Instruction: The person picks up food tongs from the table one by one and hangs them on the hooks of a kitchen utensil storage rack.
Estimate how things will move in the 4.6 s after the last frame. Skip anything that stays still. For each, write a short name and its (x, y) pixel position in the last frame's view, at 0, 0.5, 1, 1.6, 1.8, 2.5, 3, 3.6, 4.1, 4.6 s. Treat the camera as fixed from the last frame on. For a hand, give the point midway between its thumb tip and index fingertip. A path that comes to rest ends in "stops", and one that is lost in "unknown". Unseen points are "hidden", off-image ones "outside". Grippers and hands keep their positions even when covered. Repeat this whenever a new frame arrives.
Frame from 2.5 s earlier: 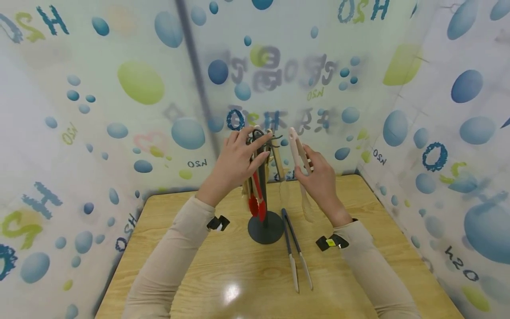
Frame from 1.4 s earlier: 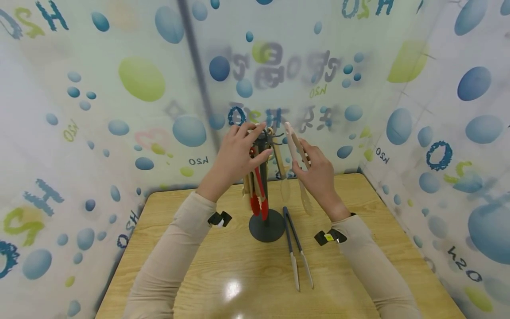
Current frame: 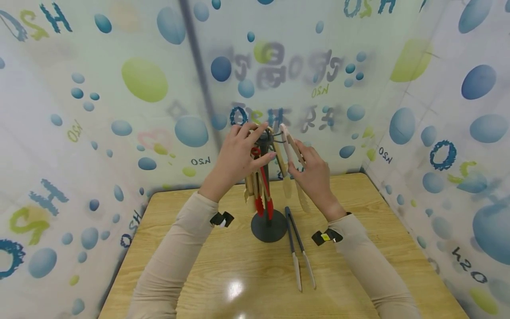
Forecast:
pale pinkish-white food tongs: (295, 166) (293, 165) (287, 166) (283, 166) (282, 166) stops
right hand: (288, 151) (285, 151) (281, 153) (277, 154) (277, 153) (275, 153) (276, 153) (295, 213) (287, 231) (289, 231)

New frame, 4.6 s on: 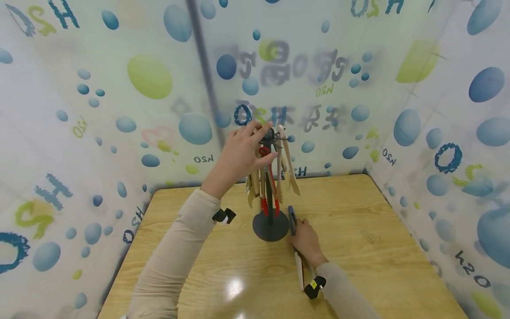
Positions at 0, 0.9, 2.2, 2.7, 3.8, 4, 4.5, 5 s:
blue food tongs with pale tips: (298, 245) (310, 226) (315, 180) (301, 166) (298, 167) (297, 169) (291, 170) (290, 171)
right hand: (291, 230) (306, 206) (308, 160) (294, 147) (288, 149) (286, 151) (282, 154) (280, 154)

